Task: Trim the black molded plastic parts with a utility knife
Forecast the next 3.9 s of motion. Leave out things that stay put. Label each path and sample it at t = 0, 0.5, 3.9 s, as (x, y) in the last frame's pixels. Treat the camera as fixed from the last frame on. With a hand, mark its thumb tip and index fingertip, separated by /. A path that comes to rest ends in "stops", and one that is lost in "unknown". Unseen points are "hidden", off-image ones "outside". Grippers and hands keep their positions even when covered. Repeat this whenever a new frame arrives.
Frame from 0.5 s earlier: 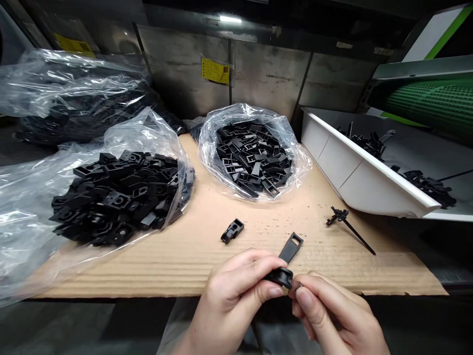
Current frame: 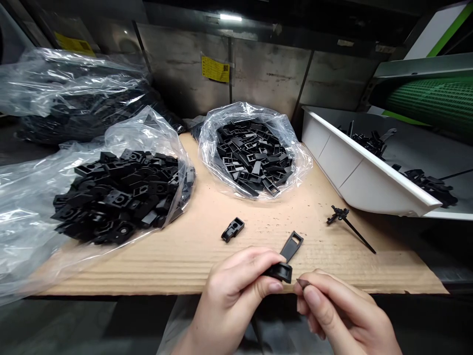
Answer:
utility knife: hidden (318, 293) (286, 270)
black hooked plastic part: (233, 230) (233, 230) (267, 258)
left hand: (279, 280)/(292, 270) (284, 283)/(291, 264) (267, 271)/(284, 256)

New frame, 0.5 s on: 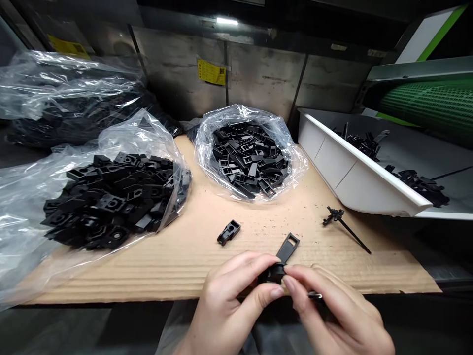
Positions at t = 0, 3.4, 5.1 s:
utility knife: (313, 295) (283, 272) hidden
black hooked plastic part: (228, 233) (263, 261) (261, 258)
left hand: (280, 285)/(287, 266) (264, 273)/(280, 258) (246, 259)/(262, 255)
right hand: (296, 283)/(291, 279) (296, 269)/(283, 264) unknown

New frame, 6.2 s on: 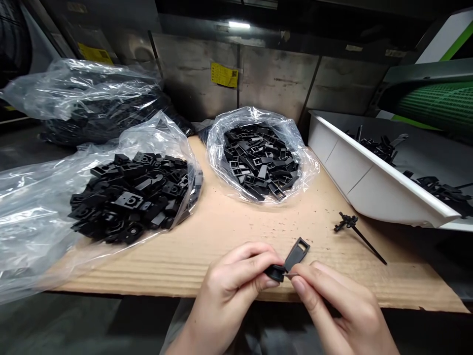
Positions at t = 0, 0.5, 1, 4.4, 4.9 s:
utility knife: (292, 276) (289, 283) (311, 275) (306, 285) (325, 287)
black hooked plastic part: (275, 272) (277, 279) (277, 271) (281, 273) (279, 282)
left hand: (270, 275)/(294, 267) (268, 280)/(297, 276) (279, 281)/(294, 277) (276, 275)/(293, 271) (265, 276)/(279, 274)
right hand: (297, 284)/(294, 299) (295, 285)/(293, 313) (321, 298)/(302, 265) (311, 295)/(298, 289) unknown

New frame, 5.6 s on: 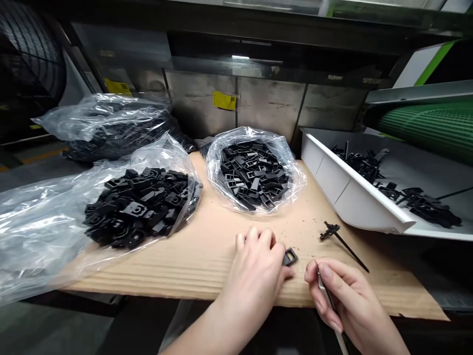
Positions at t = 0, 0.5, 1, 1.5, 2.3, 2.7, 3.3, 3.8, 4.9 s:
utility knife: (326, 294) (306, 277) (290, 270) (284, 271) (287, 273) (288, 271) (287, 270) (282, 262) (292, 254)
black tapered plastic part with square hole: (288, 258) (265, 256) (265, 264) (266, 265) (267, 262) (268, 262) (269, 261) (268, 256) (267, 261)
left hand: (287, 268)/(284, 264) (264, 264)/(271, 253) (259, 270)/(270, 268) (259, 272)/(269, 278) (257, 267)/(268, 277) (256, 265)/(267, 273) (258, 263)/(267, 271) (253, 257)/(267, 267) (255, 261)/(267, 270)
right hand: (317, 262)/(306, 282) (295, 267)/(284, 271) (294, 277)/(284, 273) (288, 274)/(284, 289) (295, 276)/(290, 288) (294, 271)/(294, 286) (291, 268)/(291, 284) (286, 260)/(287, 278) (284, 255)/(279, 259)

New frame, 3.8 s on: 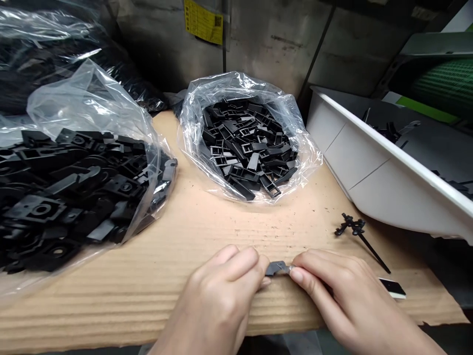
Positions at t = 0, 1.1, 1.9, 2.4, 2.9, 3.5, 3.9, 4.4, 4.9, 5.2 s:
utility knife: (290, 269) (305, 263) (304, 280) (302, 294) (324, 294) (311, 316) (308, 317) (324, 298) (306, 322) (307, 337)
black tapered plastic part with square hole: (275, 269) (274, 281) (285, 289) (283, 289) (293, 311) (297, 337) (292, 319) (295, 328) outside outside
left hand: (254, 272)/(273, 280) (256, 276)/(272, 285) (286, 279)/(295, 280) (273, 281)/(294, 281) (288, 301)/(301, 311) (293, 318)/(302, 352) (282, 305)/(298, 305) (287, 310)/(302, 316) (299, 320)/(302, 352) (294, 312)/(302, 350)
right hand: (296, 268)/(295, 288) (296, 265)/(287, 267) unknown

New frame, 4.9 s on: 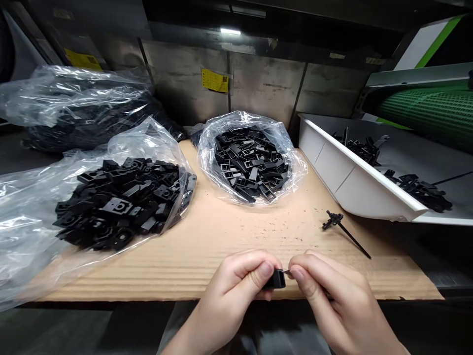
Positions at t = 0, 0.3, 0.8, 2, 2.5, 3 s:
utility knife: (289, 273) (290, 283) (301, 269) (299, 264) (303, 281) (323, 232)
black tapered plastic part with square hole: (276, 280) (276, 280) (278, 265) (272, 257) (271, 254) (255, 238)
left hand: (280, 262)/(285, 288) (279, 262)/(285, 289) (273, 263)/(291, 265) (265, 252)/(281, 257) (268, 249)/(278, 268) (248, 225)/(271, 231)
right hand: (298, 274)/(287, 284) (296, 285)/(298, 312) (308, 280)/(297, 282) (297, 273)/(283, 277) (287, 265)/(282, 262) (321, 239)/(312, 219)

